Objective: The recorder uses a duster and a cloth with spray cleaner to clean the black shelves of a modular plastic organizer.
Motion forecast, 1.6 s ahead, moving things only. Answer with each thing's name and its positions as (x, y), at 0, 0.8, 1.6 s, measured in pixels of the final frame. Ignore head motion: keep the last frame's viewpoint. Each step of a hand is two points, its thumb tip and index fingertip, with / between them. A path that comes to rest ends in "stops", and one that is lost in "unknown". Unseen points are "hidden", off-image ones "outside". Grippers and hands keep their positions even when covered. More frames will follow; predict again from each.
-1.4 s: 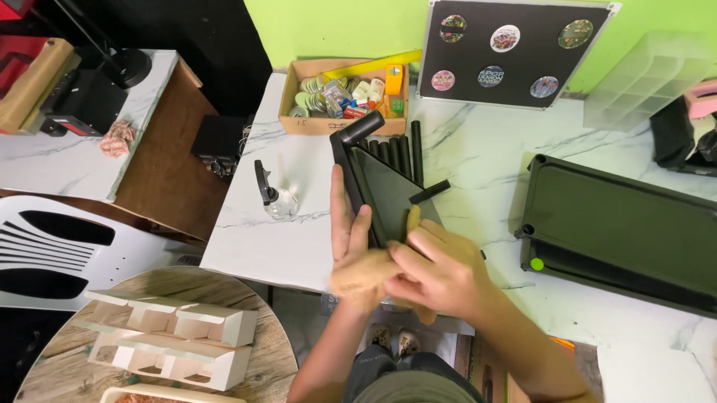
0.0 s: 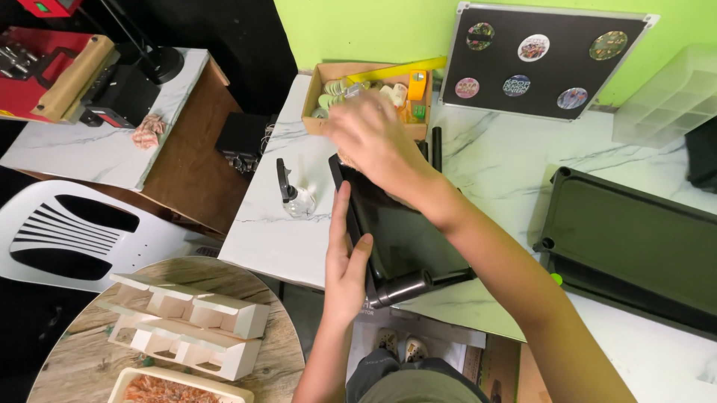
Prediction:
black plastic shelf tray with legs: (401, 237) (387, 238) (401, 260)
tan cleaning cloth: (375, 151) (384, 197) (433, 220)
left hand: (372, 242)/(348, 189) (352, 250)/(331, 200) (329, 260)/(310, 236)
right hand: (338, 143)/(329, 126) (363, 114)/(357, 144) (454, 215)/(458, 180)

